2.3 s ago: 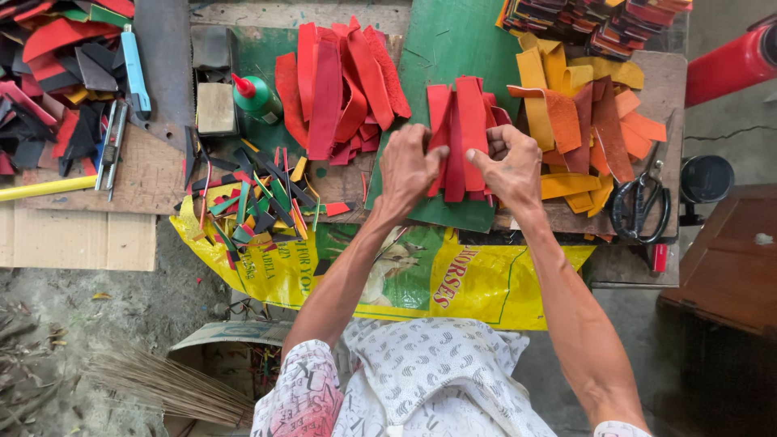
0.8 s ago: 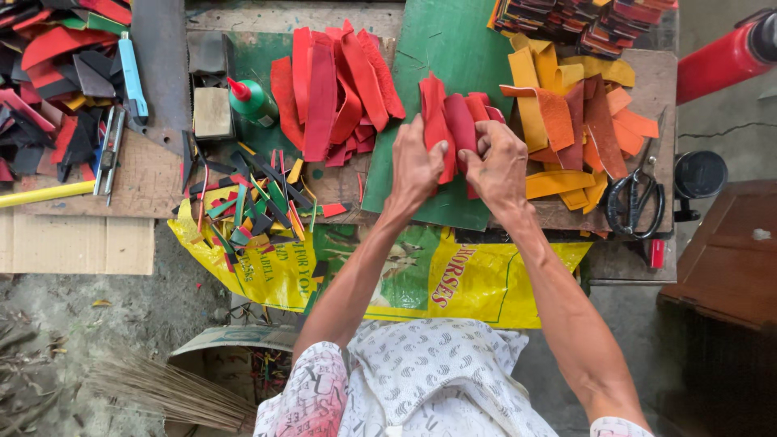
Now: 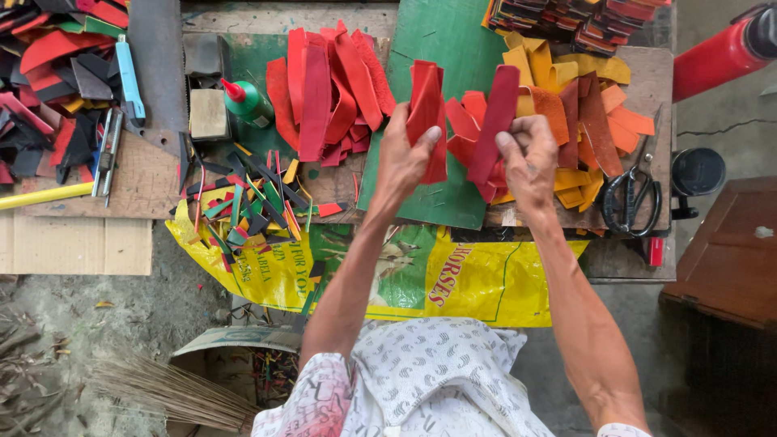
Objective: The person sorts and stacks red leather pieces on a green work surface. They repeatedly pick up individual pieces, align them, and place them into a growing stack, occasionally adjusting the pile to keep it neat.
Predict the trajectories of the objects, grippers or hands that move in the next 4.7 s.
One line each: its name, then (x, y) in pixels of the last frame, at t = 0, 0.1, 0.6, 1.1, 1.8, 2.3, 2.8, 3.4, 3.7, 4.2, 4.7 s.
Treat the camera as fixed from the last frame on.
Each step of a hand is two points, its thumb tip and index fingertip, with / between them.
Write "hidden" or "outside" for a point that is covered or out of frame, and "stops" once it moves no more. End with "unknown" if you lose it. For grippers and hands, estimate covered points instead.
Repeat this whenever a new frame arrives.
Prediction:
bunch of red leather strips: (426, 121) (420, 132) (417, 169) (400, 162) (426, 160) (404, 160) (385, 168) (403, 174) (406, 177) (421, 187) (450, 183)
dark red leather strip: (494, 125) (511, 118) (439, 160) hidden hidden hidden hidden hidden hidden hidden hidden
left hand: (438, 129)/(423, 109) (429, 133)/(420, 109) (427, 163)/(424, 144) (407, 155)/(403, 136) (430, 150)/(429, 127) (409, 157)/(390, 126) (379, 186)/(345, 143) (375, 183)/(391, 147) (405, 186)/(410, 163) (421, 192)/(432, 180) (446, 183)/(465, 173)
right hand: (502, 134)/(512, 127) (513, 127)/(524, 122) (452, 178)/(445, 155) (469, 146)/(471, 145) (458, 184)/(448, 141) (437, 185)/(431, 138) (425, 181)/(405, 150) (432, 187)/(417, 149) (437, 188)/(419, 151) (479, 171)/(481, 157) (482, 180)/(513, 134)

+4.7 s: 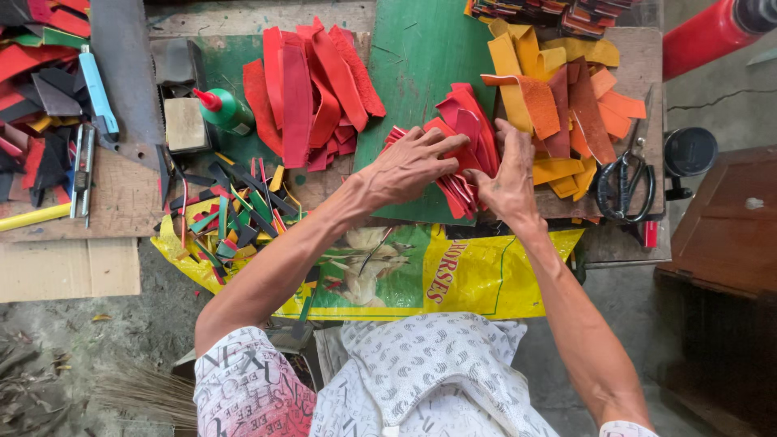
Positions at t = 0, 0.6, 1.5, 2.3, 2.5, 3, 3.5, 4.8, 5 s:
bunch of red leather strips: (437, 178) (434, 192) (432, 178) (435, 178) (435, 176) (438, 171) (437, 170) (421, 164) (410, 161)
bunch of red and crimson leather strips: (469, 131) (459, 131) (447, 146) (461, 146) (460, 142) (460, 142) (458, 141) hidden hidden
left hand: (433, 178)/(452, 167) (426, 196)/(451, 175) (422, 172)/(422, 162) (417, 176)/(427, 161) (418, 172)/(426, 159) (410, 177)/(425, 157) (409, 177)/(426, 157) (407, 178)/(413, 123) (390, 184)/(380, 119)
right hand: (470, 173)/(499, 125) (456, 157)/(474, 125) (461, 159)/(448, 124) (480, 167)/(504, 110) (485, 159)/(503, 121) (485, 171)/(481, 163) (478, 168)/(485, 156) (441, 181)/(440, 132) (437, 182)/(434, 133)

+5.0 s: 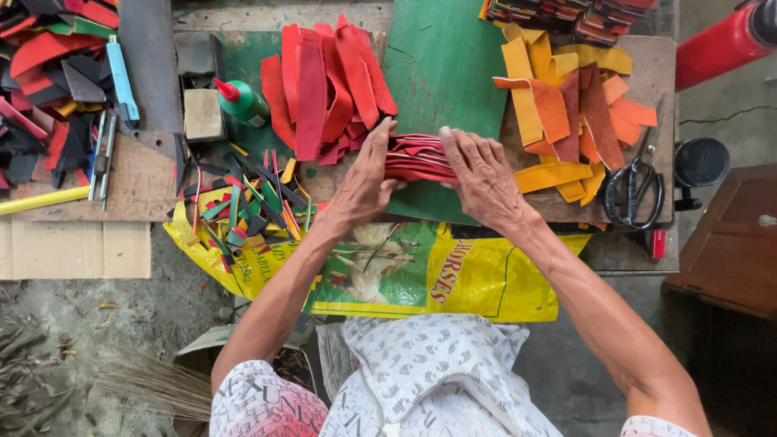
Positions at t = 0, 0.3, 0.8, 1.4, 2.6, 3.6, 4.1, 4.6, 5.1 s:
bunch of red leather strips: (420, 160) (422, 165) (421, 165) (424, 167) (442, 162) (434, 162) (435, 165) (422, 153) (421, 149)
left hand: (400, 183)/(392, 118) (405, 186)/(397, 123) (414, 152)/(410, 146) (413, 164)/(410, 134) (416, 175)/(423, 138) (407, 175)/(420, 128) (417, 173)/(430, 135) (409, 163)/(426, 127) (407, 163)/(422, 127)
right hand: (447, 181)/(444, 132) (436, 192)/(427, 142) (441, 183)/(439, 135) (447, 178)/(442, 134) (471, 197)/(493, 133) (451, 186)/(449, 135) (450, 158)/(434, 113) outside outside

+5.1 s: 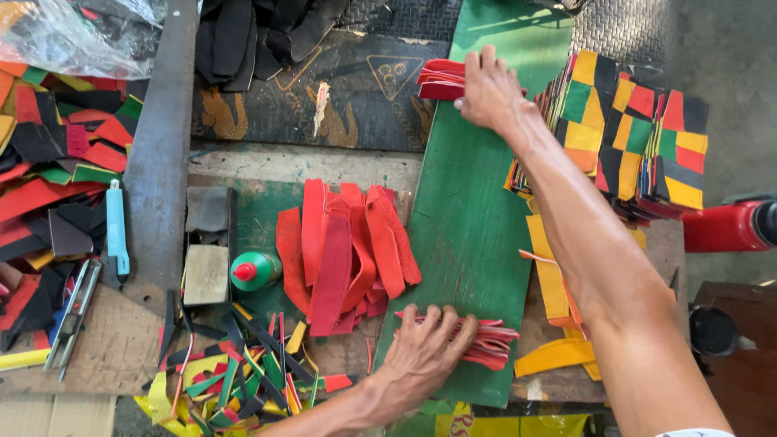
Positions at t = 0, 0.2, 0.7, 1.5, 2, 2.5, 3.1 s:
bunch of red leather strips: (466, 339) (464, 341) (469, 363) (477, 356) (494, 350) (492, 352) (482, 342)
stack of red leather strips: (459, 83) (446, 99) (465, 315) hidden hidden hidden hidden
left hand: (451, 350)/(468, 317) (448, 346)/(470, 314) (440, 368)/(468, 338) (442, 359)/(469, 310) (449, 364)/(475, 313) (442, 358)/(476, 315) (455, 356)/(478, 316)
right hand: (458, 108)/(473, 65) (456, 123)/(456, 93) (486, 320)/(469, 287) (477, 392)/(506, 326) (492, 389)/(546, 325) (509, 390)/(557, 310) (487, 379)/(508, 323)

